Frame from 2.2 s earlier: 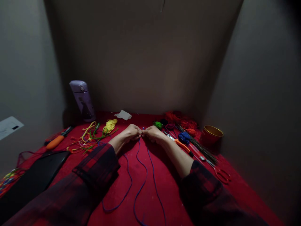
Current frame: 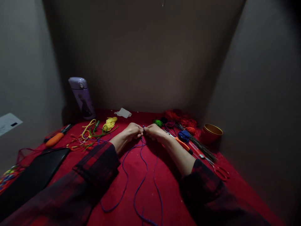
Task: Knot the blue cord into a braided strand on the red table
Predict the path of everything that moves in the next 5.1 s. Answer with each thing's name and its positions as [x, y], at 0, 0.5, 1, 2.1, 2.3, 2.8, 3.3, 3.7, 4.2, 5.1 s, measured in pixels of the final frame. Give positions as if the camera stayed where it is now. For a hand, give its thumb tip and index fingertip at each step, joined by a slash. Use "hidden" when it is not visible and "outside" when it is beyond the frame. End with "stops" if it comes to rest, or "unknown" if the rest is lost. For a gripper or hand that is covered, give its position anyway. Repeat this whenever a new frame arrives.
long blue cord: [143, 157] [143, 158] [152, 158] [150, 165] [152, 162] [148, 161] [153, 165] [147, 158] stops
right hand: [143, 128]/[145, 133] [144, 131]/[147, 134] [144, 133]/[148, 134] [145, 131]/[149, 136] [143, 126]/[144, 133] [143, 131]/[146, 135] [145, 131]/[148, 134] [144, 134]/[147, 135] [148, 133]/[152, 135] [144, 127]/[146, 134]

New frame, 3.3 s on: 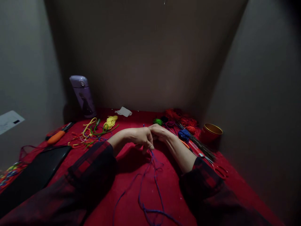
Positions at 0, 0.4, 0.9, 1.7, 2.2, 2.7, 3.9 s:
long blue cord: [153, 163] [147, 156] [147, 156] [147, 157] [147, 156] [151, 157] [148, 160]
left hand: [153, 147]/[151, 149] [144, 129]/[145, 130] [146, 131]/[145, 133] [145, 131]/[145, 132] [142, 131]/[143, 132] [149, 135]/[147, 138] [146, 133]/[144, 134]
right hand: [146, 130]/[149, 133] [145, 133]/[147, 134] [149, 132]/[152, 134] [144, 125]/[146, 133] [145, 131]/[150, 134] [146, 134]/[150, 134] [148, 143]/[152, 145]

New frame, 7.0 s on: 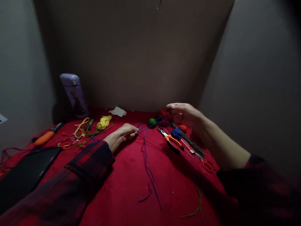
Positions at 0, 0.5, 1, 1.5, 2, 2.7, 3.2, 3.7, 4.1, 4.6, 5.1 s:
long blue cord: [145, 154] [147, 154] [146, 155] [145, 158] [140, 158] [141, 156] [138, 157] [145, 159] stops
short olive-green cord: [199, 205] [199, 205] [199, 205] [199, 205] [199, 205] [199, 205] [199, 205] [199, 205] [195, 196] [189, 150] hidden
left hand: [139, 130]/[138, 131] [140, 129]/[139, 131] [138, 134]/[137, 136] [135, 136]/[136, 137] outside [140, 132]/[139, 133] unknown
right hand: [171, 107]/[169, 106] [151, 126]/[150, 130] [138, 129]/[141, 133] [137, 130]/[141, 133] [140, 133]/[144, 133] [140, 133]/[144, 134] [145, 156]/[146, 159] [181, 147]/[176, 150] [207, 194]/[197, 193] [186, 141]/[191, 143] [179, 115]/[177, 113]

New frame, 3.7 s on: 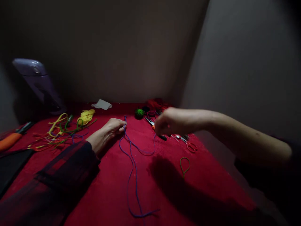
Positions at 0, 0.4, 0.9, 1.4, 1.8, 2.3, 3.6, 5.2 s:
long blue cord: [132, 151] [132, 151] [131, 150] [131, 150] [129, 152] [129, 151] [127, 147] [136, 152]
short olive-green cord: [184, 165] [178, 177] [171, 136] hidden hidden hidden hidden hidden
left hand: [127, 124]/[126, 125] [127, 125]/[127, 124] [128, 124]/[127, 124] [127, 124]/[126, 125] [125, 123]/[125, 125] [126, 121]/[124, 126] [126, 123]/[124, 126] [129, 120]/[130, 121]
right hand: [164, 134]/[160, 138] [188, 173]/[180, 173] [170, 129]/[174, 130] [164, 105]/[162, 103] [122, 118]/[122, 123] [127, 128]/[126, 127] [122, 121]/[123, 128] [126, 124]/[131, 126]

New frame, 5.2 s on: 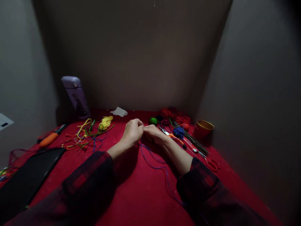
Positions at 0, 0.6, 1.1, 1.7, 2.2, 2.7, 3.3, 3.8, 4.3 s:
long blue cord: [150, 160] [148, 160] [141, 138] [151, 159] [145, 143] [151, 163] [140, 153] [143, 161] [145, 160]
left hand: [145, 127]/[146, 128] [141, 132]/[139, 134] unknown
right hand: [141, 131]/[146, 133] [140, 132]/[143, 134] [140, 146]/[144, 148] [139, 131]/[144, 135] [142, 134]/[143, 136] [141, 134]/[144, 135] [143, 143]/[145, 146] [141, 129]/[141, 135] [140, 134]/[142, 137]

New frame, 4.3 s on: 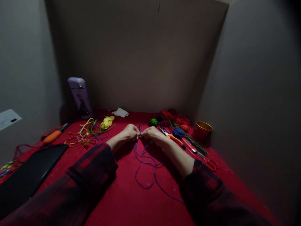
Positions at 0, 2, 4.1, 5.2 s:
left hand: [140, 134]/[140, 136] [142, 130]/[139, 136] [93, 120]/[97, 119] [143, 135]/[142, 137]
right hand: [140, 134]/[143, 136] [142, 131]/[146, 138] [142, 137]/[145, 138] [145, 136]/[149, 137]

